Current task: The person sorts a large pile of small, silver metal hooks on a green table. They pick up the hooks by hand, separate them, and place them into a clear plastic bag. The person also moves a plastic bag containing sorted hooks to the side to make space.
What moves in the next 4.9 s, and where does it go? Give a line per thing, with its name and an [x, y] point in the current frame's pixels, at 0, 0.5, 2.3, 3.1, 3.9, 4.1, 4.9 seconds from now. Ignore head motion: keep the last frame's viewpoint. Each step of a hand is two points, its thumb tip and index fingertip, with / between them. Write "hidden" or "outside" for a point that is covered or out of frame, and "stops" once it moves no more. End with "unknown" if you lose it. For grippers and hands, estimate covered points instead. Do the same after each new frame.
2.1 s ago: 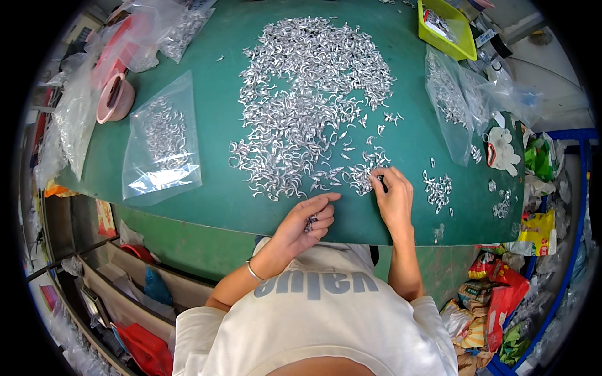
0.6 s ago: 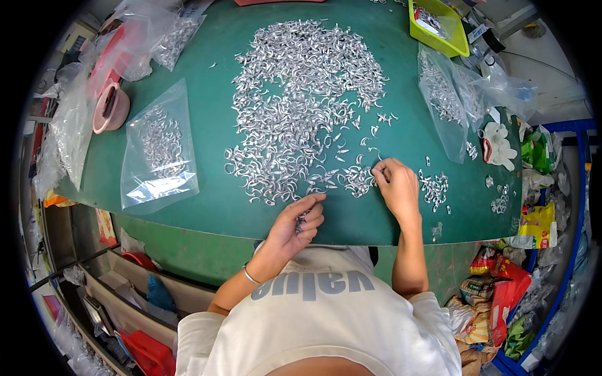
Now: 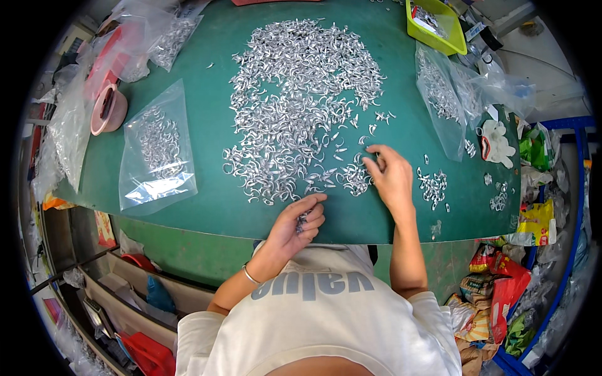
right hand: [368, 162]/[373, 155] [365, 162]/[373, 157] [356, 162]/[358, 156] [363, 179]/[364, 175] [343, 180]/[348, 178] [355, 172]/[359, 171] [366, 165]/[366, 164]

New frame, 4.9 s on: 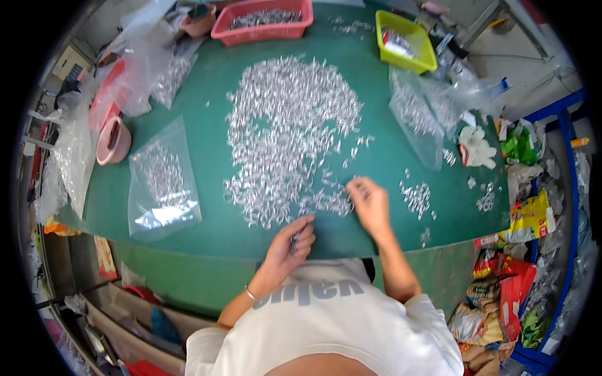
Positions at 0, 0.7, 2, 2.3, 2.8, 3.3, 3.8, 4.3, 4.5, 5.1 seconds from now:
small bunch of silver metal pieces: hidden hidden hidden hidden [388, 201] [373, 200] [396, 203] hidden hidden hidden
right hand: [351, 186]/[350, 185] [371, 196]/[374, 192] [405, 201]/[410, 195] [379, 201]/[380, 193] [392, 192]/[383, 195] [363, 201]/[367, 198] [388, 201]/[392, 197] [371, 217]/[375, 209] [376, 199]/[384, 193] [373, 204]/[382, 197]

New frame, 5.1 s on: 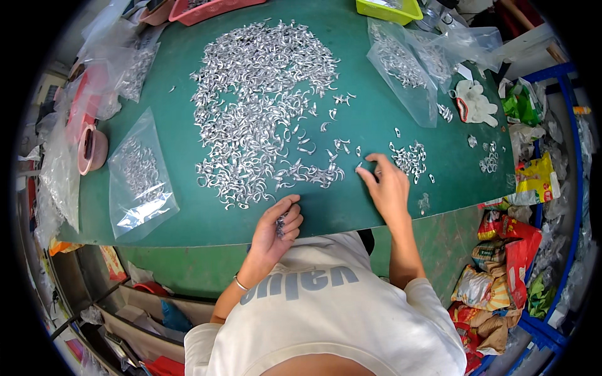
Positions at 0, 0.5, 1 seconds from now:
right hand: [361, 170]/[371, 161] [387, 138]/[378, 141] [382, 140]/[375, 136]

